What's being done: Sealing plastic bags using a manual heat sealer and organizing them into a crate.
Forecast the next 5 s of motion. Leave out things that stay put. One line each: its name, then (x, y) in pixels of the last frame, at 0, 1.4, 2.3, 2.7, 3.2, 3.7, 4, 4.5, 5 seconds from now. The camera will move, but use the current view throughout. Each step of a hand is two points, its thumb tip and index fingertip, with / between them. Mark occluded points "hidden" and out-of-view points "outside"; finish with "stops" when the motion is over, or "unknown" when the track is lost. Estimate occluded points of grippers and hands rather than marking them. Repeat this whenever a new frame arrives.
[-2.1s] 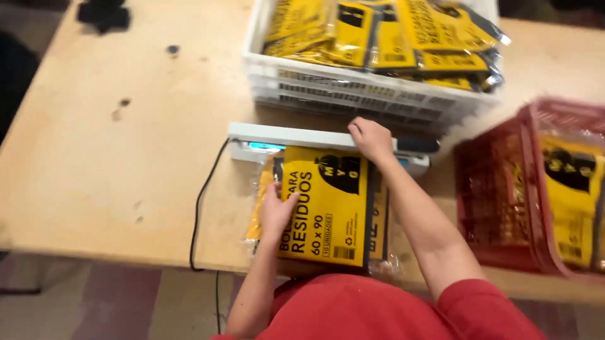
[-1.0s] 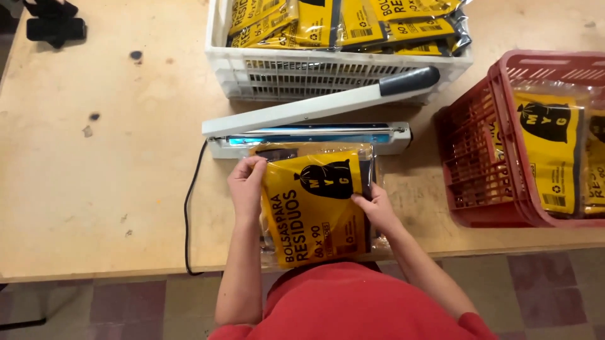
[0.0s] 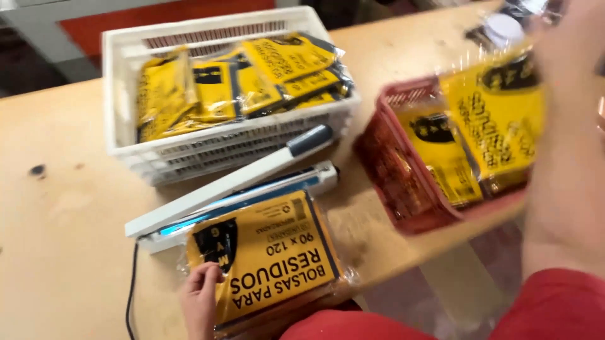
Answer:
yellow 60x90 trash bag pack: (496, 115) hidden (452, 157) stops
yellow 60x90 trash bag pack: (165, 90) (114, 54) (268, 280) (279, 273) (269, 262) stops
left hand: (216, 270)/(221, 268) (180, 308)/(217, 280) (230, 276)/(224, 274) (225, 254)/(228, 256) (203, 228)/(208, 234) (200, 224)/(205, 233) (200, 224)/(204, 233) (220, 242)/(221, 251) (223, 254)/(224, 259)
right hand: (532, 17)/(549, 14) (105, 24)/outside (289, 239)/(296, 220) (299, 212)/(299, 211) (296, 196)/(300, 193) (269, 185)/(270, 183) (240, 171)/(257, 171) (247, 180)/(257, 179) (248, 181)/(256, 178)

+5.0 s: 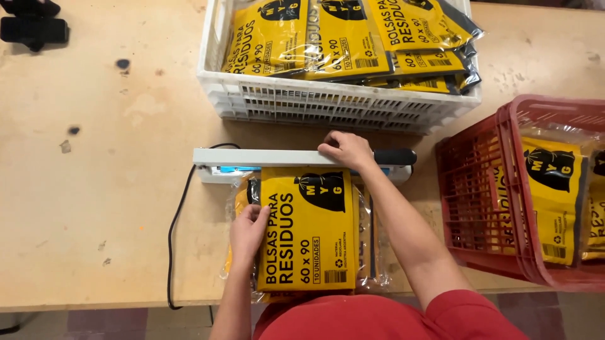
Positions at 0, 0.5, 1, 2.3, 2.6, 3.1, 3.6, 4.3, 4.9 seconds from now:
yellow 60x90 trash bag pack: (307, 229) (306, 227) (306, 224) (559, 203) stops
yellow 60x90 trash bag pack: hidden hidden hidden (301, 237) (301, 237) (300, 224) stops
left hand: (273, 209)/(271, 213) (289, 215)/(273, 214) (289, 220)/(277, 218) (278, 220)/(262, 211) (266, 203)/(261, 202) (258, 187)/(257, 187) (256, 184)/(257, 185) (260, 186)/(261, 190) (265, 204)/(263, 213)
right hand: (318, 145)/(324, 144) (318, 145)/(325, 144) (327, 140)/(328, 138) outside (395, 204)/(399, 198) (356, 179)/(358, 176) (359, 168)/(360, 172) (323, 152)/(328, 147) (323, 149)/(326, 144)

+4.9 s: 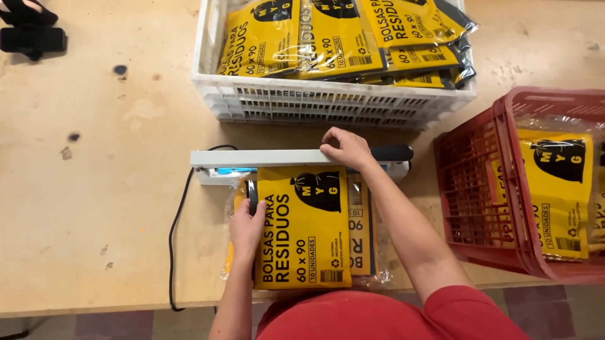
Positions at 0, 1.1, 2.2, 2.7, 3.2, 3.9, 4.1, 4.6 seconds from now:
yellow 60x90 trash bag pack: (302, 227) (305, 221) (550, 192) stops
yellow 60x90 trash bag pack: (262, 38) (262, 38) (262, 38) (262, 38) outside (310, 237) (310, 241) (303, 220)
yellow 60x90 trash bag pack: (340, 36) (340, 36) (340, 36) (340, 36) (340, 36) (340, 36) (322, 30) (316, 29)
left hand: (264, 204)/(263, 213) (275, 226)/(275, 228) (293, 230)/(295, 225) unknown
right hand: (320, 147)/(323, 142) (357, 223)/(361, 209) (498, 67)/(485, 62) (278, 65)/(268, 58) (290, 11)/(286, 15) (334, 166)/(330, 168) (337, 74)/(332, 75) (327, 55)/(321, 54)

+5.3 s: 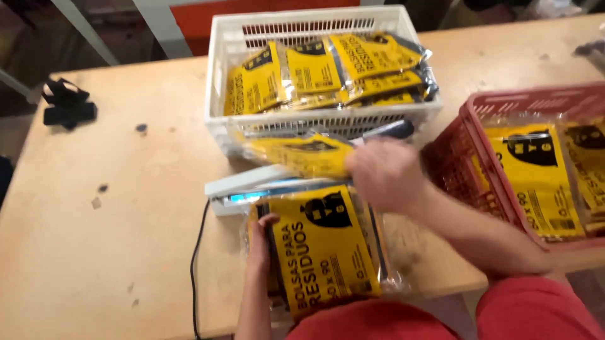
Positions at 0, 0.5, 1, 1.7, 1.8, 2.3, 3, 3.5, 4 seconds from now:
white manual heat sealer with hinged arm: (288, 178) (288, 178) (288, 178) (288, 178) (288, 178) (288, 178) (303, 183) stops
yellow 60x90 trash bag pack: (301, 156) (317, 263) (313, 267) (317, 255) (317, 253) (319, 245) stops
left hand: (253, 226)/(283, 219) (281, 228)/(272, 225) (274, 225)/(276, 224) (268, 208)/(267, 210) (268, 204)/(268, 206) (265, 203)/(267, 205) (264, 207)/(268, 214) (274, 218)/(275, 220) (273, 221)/(274, 224)
right hand: (358, 169)/(358, 169) (345, 235)/(347, 217) (340, 212)/(345, 211) (355, 191)/(357, 197) (355, 189)/(359, 195) (342, 186)/(352, 186) (317, 169)/(320, 166) stops

